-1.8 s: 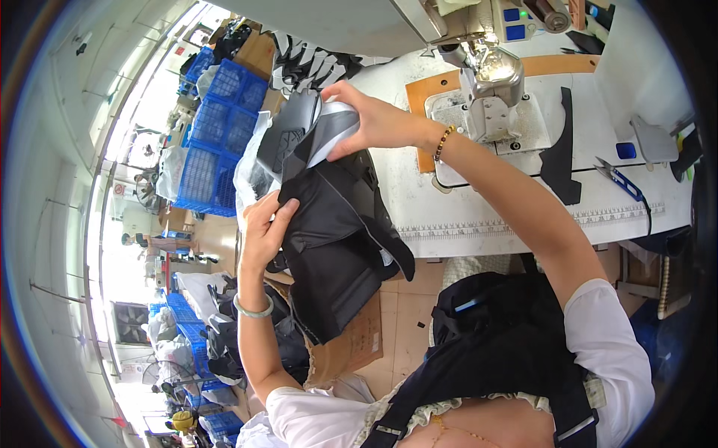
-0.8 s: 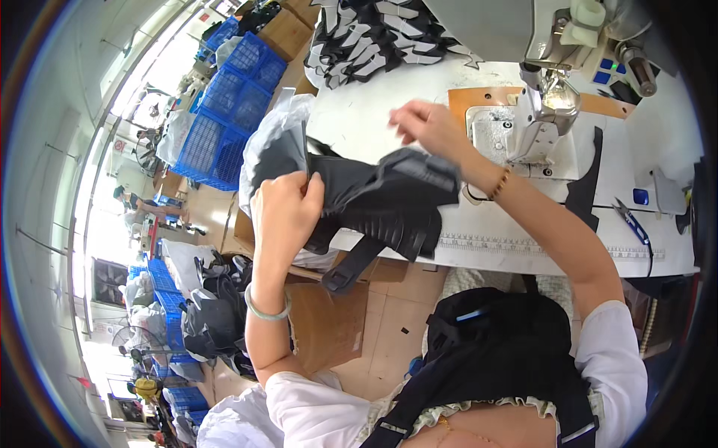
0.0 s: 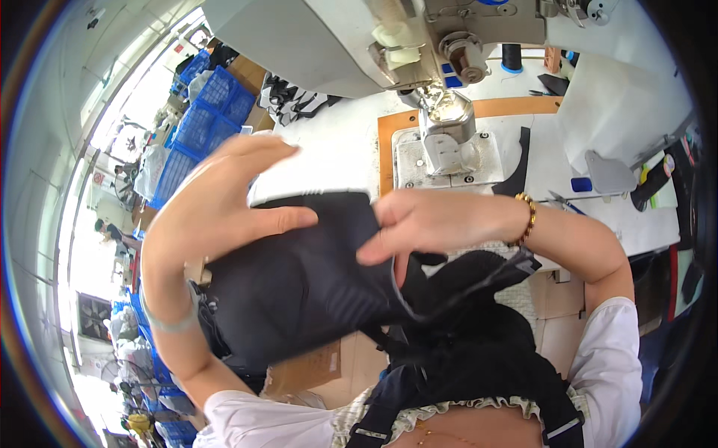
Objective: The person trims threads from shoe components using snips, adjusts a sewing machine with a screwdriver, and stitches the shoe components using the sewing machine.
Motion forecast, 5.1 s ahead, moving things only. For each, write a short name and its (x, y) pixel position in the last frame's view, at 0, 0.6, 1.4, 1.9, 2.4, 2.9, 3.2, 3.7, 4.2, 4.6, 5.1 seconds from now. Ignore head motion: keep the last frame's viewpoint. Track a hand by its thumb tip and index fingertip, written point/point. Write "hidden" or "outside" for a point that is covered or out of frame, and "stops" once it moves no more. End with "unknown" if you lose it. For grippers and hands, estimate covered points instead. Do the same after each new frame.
black boot upper with straps and white lining: (325, 280) (395, 261) (375, 249) (393, 244) (399, 193) (404, 192) (401, 199) (350, 236) (277, 190) (292, 171) (292, 171)
left hand: (310, 220)/(300, 171) (406, 204)/(411, 201) (361, 195)/(352, 179) (390, 186)/(378, 168) (394, 105)/(396, 96) (396, 118)/(393, 114) (383, 131)/(385, 116) (300, 190)/(313, 179) (229, 216)/(222, 206) (254, 180)/(250, 172) (230, 193)/(229, 186)
right hand: (364, 254)/(370, 261) (480, 256)/(487, 234) (429, 250)/(435, 242) (430, 231)/(453, 232) (444, 148)/(456, 169) (453, 166)/(474, 165) (471, 196)/(475, 169) (426, 263)/(418, 237) (558, 242)/(558, 230) (553, 279)/(556, 270) (587, 275)/(570, 281)

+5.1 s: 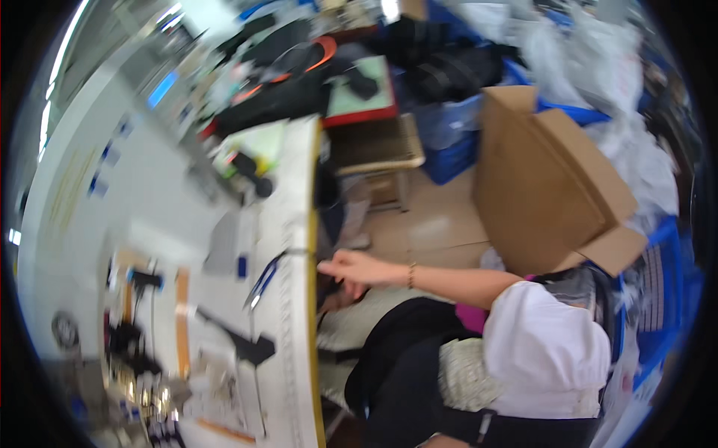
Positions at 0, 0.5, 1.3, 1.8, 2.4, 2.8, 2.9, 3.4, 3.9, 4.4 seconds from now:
black boot upper with straps and white label: hidden hidden hidden (560, 134) (534, 199) (531, 203) (551, 164) (580, 49) (609, 82) (612, 81)
right hand: (324, 265)/(337, 274) (308, 268)/(325, 278) (301, 296)/(310, 294) (506, 139)/(509, 134) (543, 219)/(550, 211) (536, 217)/(539, 218) (557, 175)/(562, 178) (620, 101)/(626, 98) (643, 133)/(651, 133) (655, 119)/(649, 124)

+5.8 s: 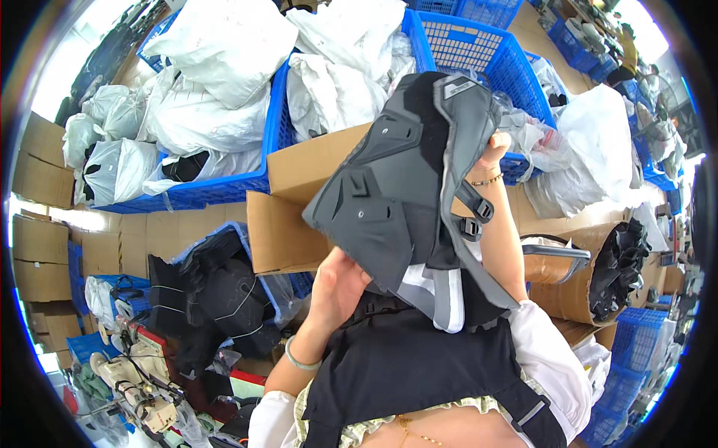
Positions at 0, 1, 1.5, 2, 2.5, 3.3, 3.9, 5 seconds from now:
black boot upper with straps and white label: (404, 190) (345, 174) (324, 192) (320, 195) (307, 197) (359, 207) (383, 202) (455, 208)
left hand: (349, 264)/(372, 237) (322, 254)/(324, 230) (291, 242)/(295, 224) (268, 249)/(278, 227) (284, 261)/(296, 235) (331, 312)/(339, 253) (375, 320)/(382, 303) (385, 299)/(406, 303)
right hand: (493, 145)/(463, 100) (404, 120)/(437, 87) (395, 137)/(400, 92) (423, 176)/(440, 119) (345, 232)/(351, 190) (395, 269)/(400, 261) (401, 234)/(401, 223) (437, 247)/(453, 248)

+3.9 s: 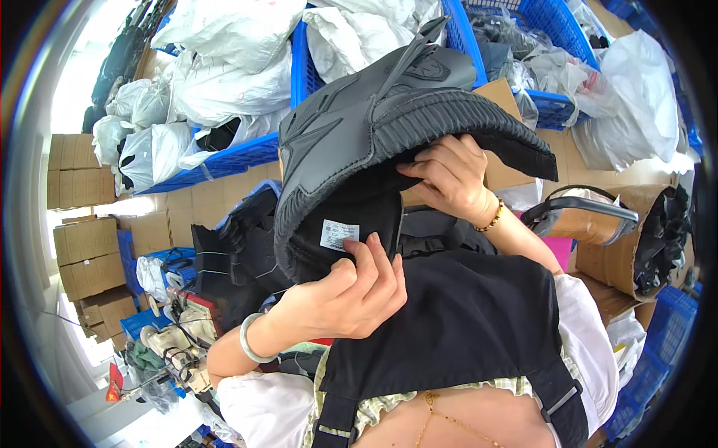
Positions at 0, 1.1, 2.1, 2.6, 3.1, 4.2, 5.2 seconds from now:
black boot upper with straps and white label: (376, 146) (447, 148) (470, 200) (430, 234) (428, 275) (549, 340) (569, 347)
blue thread snips: hidden hidden hidden hidden hidden (480, 423) (519, 367)
left hand: (378, 279)/(386, 260) (382, 257)/(403, 262) (378, 242)/(388, 257) (349, 254)/(380, 251) (370, 275)/(389, 282) (526, 332)/(534, 340) (545, 345)/(547, 352)
right hand: (413, 180)/(410, 168) (455, 195)/(472, 197) (443, 260)/(454, 254) (406, 281)/(412, 280) (386, 299)/(393, 299) (496, 399)/(498, 402) (517, 376)/(523, 364)

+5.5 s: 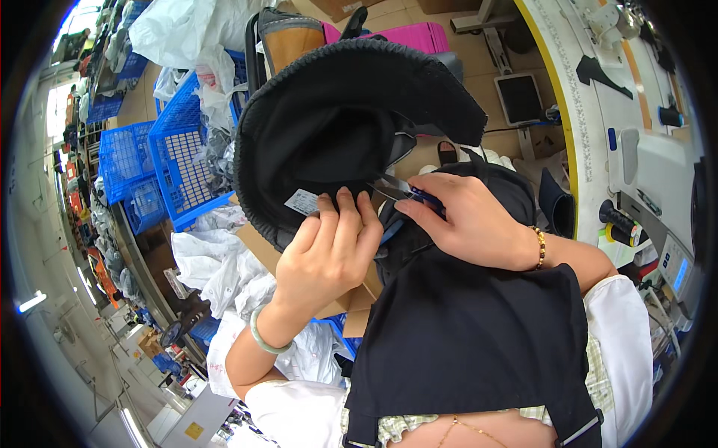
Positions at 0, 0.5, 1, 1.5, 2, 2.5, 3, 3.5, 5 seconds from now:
black boot upper with straps and white label: (348, 129) (350, 128) (339, 119) (342, 115) (348, 107) (333, 112) (316, 158) (270, 246) (253, 322)
blue thread snips: (409, 193) (408, 183) (399, 180) (397, 178) (394, 172) (396, 178) (368, 201) (358, 264) (292, 322)
left hand: (347, 218)/(358, 202) (345, 210)/(355, 193) (333, 208)/(344, 189) (337, 204)/(349, 183) (341, 199)/(347, 186) (331, 205)/(339, 187) (320, 244)/(326, 229) (289, 304)/(292, 300) (274, 354)/(271, 348)
right hand: (410, 208)/(418, 197) (401, 192)/(411, 191) (393, 188)/(401, 186) (386, 187)/(395, 182) (391, 178)/(389, 176) (388, 190)/(394, 182) (370, 215)/(378, 218) (337, 288)/(338, 269) (291, 331)/(299, 325)

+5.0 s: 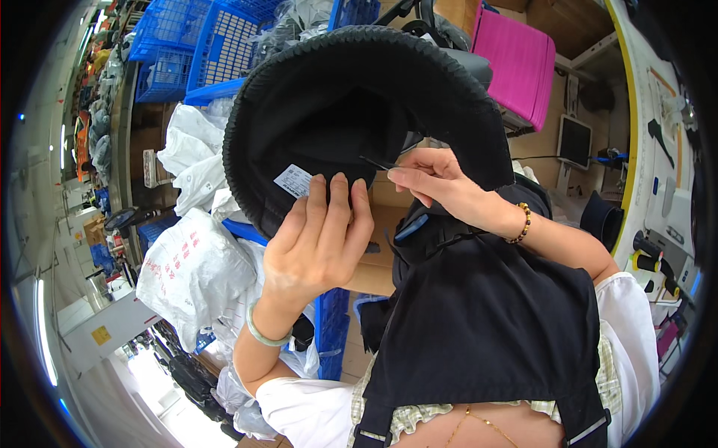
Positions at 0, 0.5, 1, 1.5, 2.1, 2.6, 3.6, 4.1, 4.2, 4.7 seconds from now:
black boot upper with straps and white label: (359, 118) (364, 175) (349, 180) (348, 176) (354, 211) hidden hidden hidden hidden hidden
blue thread snips: (390, 169) (457, 155) (624, 136) (649, 178) (638, 192) (640, 179) (645, 182) stops
left hand: (342, 205)/(351, 186) (317, 215)/(306, 195) (306, 226)/(295, 207) (318, 220)/(308, 203) (351, 218)/(349, 210) (386, 109)/(389, 105) (587, 67)/(583, 68) (589, 74)/(586, 75) (592, 81)/(589, 82) (597, 99)/(595, 101)
right hand: (395, 176)/(394, 182) (430, 178)/(453, 174) (618, 133)/(624, 135) (645, 182)/(651, 179) (634, 194)/(640, 187) (637, 184)/(644, 183) (664, 124)/(665, 124) (663, 131)/(668, 144) (662, 129)/(668, 139) (660, 128)/(665, 136)

